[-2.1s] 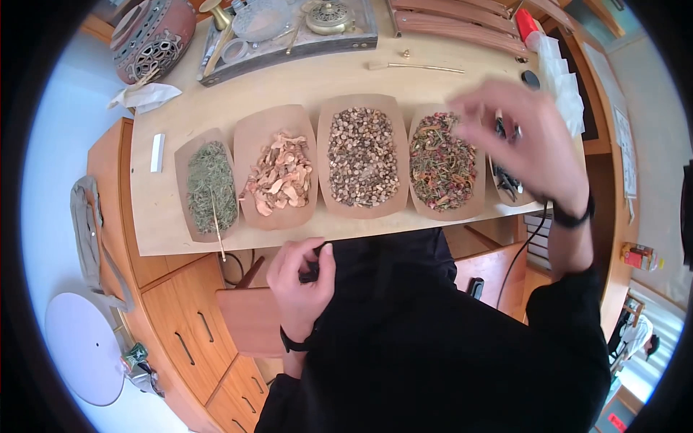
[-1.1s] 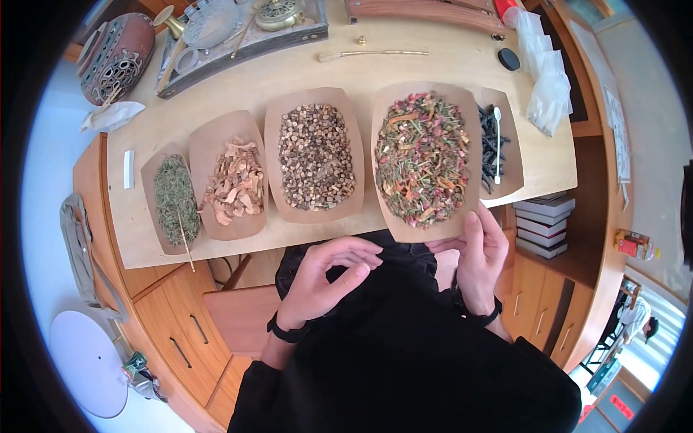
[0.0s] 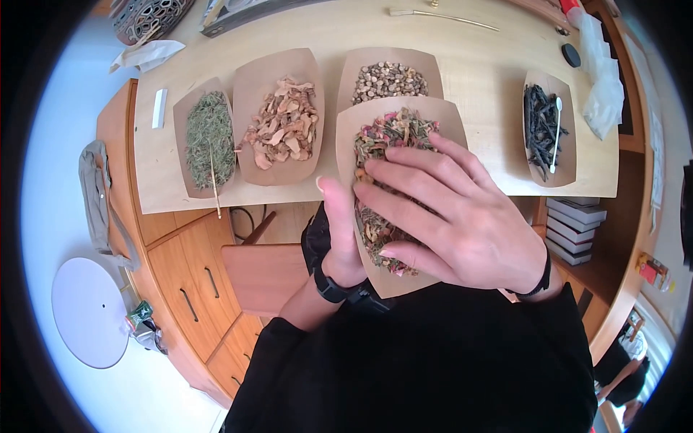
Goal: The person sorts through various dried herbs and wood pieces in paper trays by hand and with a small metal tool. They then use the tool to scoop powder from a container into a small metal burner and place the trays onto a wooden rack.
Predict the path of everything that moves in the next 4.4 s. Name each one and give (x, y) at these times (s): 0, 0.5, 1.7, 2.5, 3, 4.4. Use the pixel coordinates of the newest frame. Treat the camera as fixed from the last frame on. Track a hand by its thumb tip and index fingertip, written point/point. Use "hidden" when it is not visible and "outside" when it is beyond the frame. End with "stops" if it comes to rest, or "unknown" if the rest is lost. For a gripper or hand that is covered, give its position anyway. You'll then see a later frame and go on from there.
paper tray of mixed herbs and pink petals: (401, 195) (413, 197) (432, 196) (427, 203) (435, 209) (429, 201)
left hand: (289, 184)/(388, 137) (285, 196)/(397, 150) (321, 182)/(425, 146) (332, 187)/(427, 143) (331, 193)/(427, 159) (336, 168)/(423, 140)
right hand: (394, 253)/(371, 194) (420, 256)/(394, 219) (440, 211)/(422, 178) (443, 258)/(406, 201) (446, 247)/(405, 203) (459, 273)/(424, 197)

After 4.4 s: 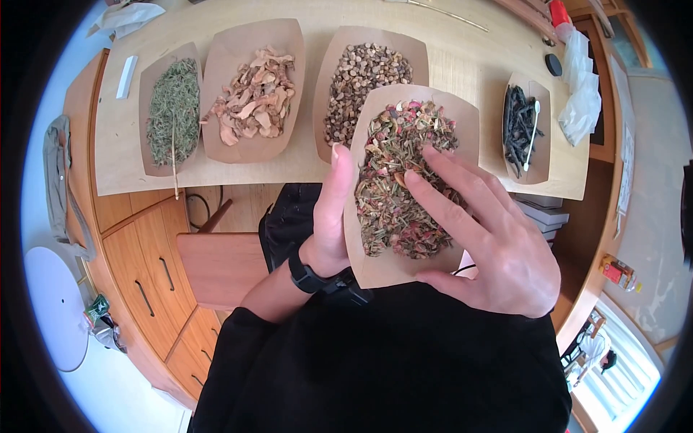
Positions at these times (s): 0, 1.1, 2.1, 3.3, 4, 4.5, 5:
paper tray of mixed herbs and pink petals: (413, 185) (431, 188) (428, 188) (425, 190) (428, 190) stops
left hand: (317, 142)/(410, 122) (350, 135)/(434, 128) (345, 135)/(437, 129) (336, 140)/(428, 131) (341, 136)/(435, 130) (340, 140)/(436, 134) (356, 140)/(431, 128)
right hand: (439, 263)/(413, 179) (447, 201)/(438, 156) (455, 206)/(450, 177) (423, 237)/(403, 200) (464, 194)/(478, 168) (460, 205)/(457, 178) (428, 262)/(410, 161)

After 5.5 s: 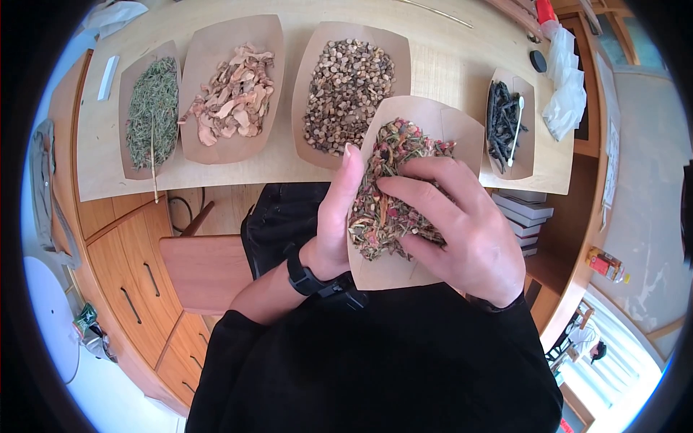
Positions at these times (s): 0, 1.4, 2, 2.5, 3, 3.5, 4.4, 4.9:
paper tray of mixed herbs and pink petals: (415, 192) (407, 191) (418, 194) (417, 193) (419, 196) (424, 197) (482, 139) (458, 110)
left hand: (326, 139)/(416, 130) (326, 135)/(416, 128) (327, 139)/(422, 134) (321, 138)/(424, 136) (332, 143)/(423, 133) (333, 143)/(428, 135) (405, 169)/(431, 171) (318, 148)/(349, 179)
right hand: (409, 236)/(387, 186) (445, 256)/(437, 184) (436, 222)/(429, 188) (405, 253)/(384, 231) (417, 237)/(420, 166) (440, 238)/(443, 205) (515, 187)/(510, 167) (491, 154)/(489, 136)

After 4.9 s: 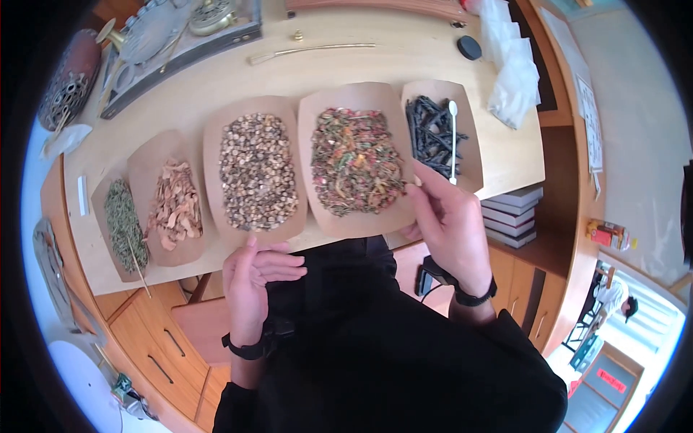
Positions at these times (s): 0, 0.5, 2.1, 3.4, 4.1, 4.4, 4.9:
paper tray of mixed herbs and pink petals: (358, 160) (343, 175) stops
handful of small diced wood pieces: hidden hidden (253, 191) (229, 172) (218, 201) (204, 215) (203, 218)
left hand: (245, 238)/(285, 251) (246, 245)/(280, 253) (264, 205)/(268, 182) (158, 144)/(231, 139) (182, 178)/(193, 193) (179, 170)/(185, 219) (178, 173)/(185, 206)
right hand: (411, 192)/(410, 169) (422, 197)/(427, 172) (368, 256)/(367, 233) (359, 255)/(359, 235) (327, 269)/(322, 247) (311, 248)/(302, 215) (280, 155)/(233, 132)

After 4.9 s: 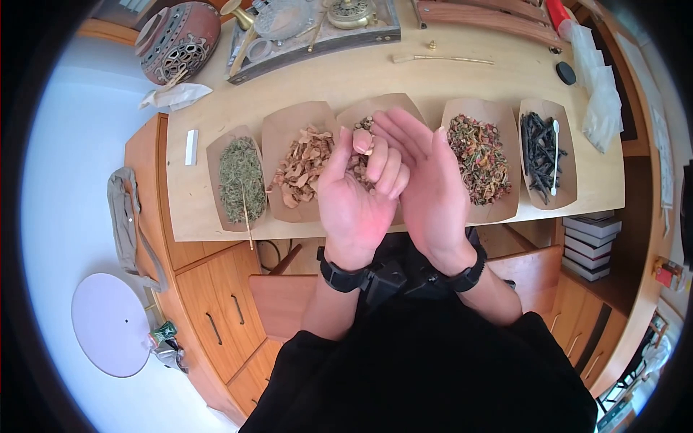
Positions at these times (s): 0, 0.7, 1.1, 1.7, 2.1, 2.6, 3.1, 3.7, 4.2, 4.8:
handful of small diced wood pieces: (363, 171) (366, 176) (386, 175) (397, 186) (402, 176) (402, 176) (402, 175) (391, 172) hidden hidden
left hand: (340, 130)/(354, 154) (331, 139)/(378, 143) (334, 144)/(401, 134) (358, 186)/(435, 137) (348, 170)/(375, 121) (413, 178)/(400, 182) (427, 178)/(415, 172) (419, 175)/(422, 151) (404, 184)/(384, 128) (342, 213)/(333, 189)
right hand: (445, 131)/(395, 109) (425, 132)/(375, 120) (410, 129)/(364, 122) (415, 130)/(366, 123) (420, 135)/(386, 132) (459, 82)/(443, 148) (431, 95)/(419, 160) (472, 122)/(402, 175) (523, 158)/(405, 180) (496, 171)/(391, 181)

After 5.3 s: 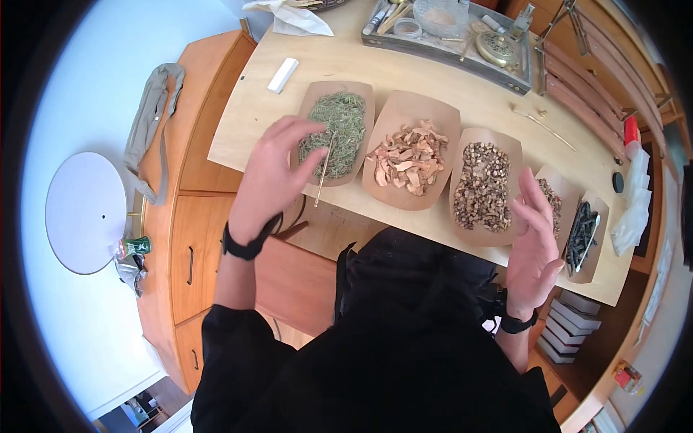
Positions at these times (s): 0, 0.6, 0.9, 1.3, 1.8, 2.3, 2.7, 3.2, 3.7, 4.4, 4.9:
thin brass tool: (324, 171) (324, 171) (324, 171) (324, 171) (326, 161) (376, 156) (422, 164) (431, 167) (434, 171) (435, 174) (410, 173)
clump of dried green herbs: hidden hidden hidden hidden hidden hidden (327, 134) (323, 119) stops
left hand: (324, 149)/(324, 126) (346, 126)/(341, 105) (334, 122)/(337, 109) (313, 131)/(342, 111) (311, 150)/(339, 101) (331, 161)/(349, 105) (330, 155)/(346, 126) (334, 131)/(340, 112) (326, 104)/(338, 97) (311, 97)/(338, 98) (319, 111)/(334, 103)
right hand: (567, 260)/(509, 201) (542, 251)/(488, 228) (521, 235)/(475, 224) (357, 230)/(345, 206) (328, 207)/(313, 175) (396, 191)/(391, 171) (449, 199)/(443, 182) (459, 201)/(453, 185) (463, 207)/(458, 189) (465, 211)/(461, 193) (440, 209)/(435, 190)

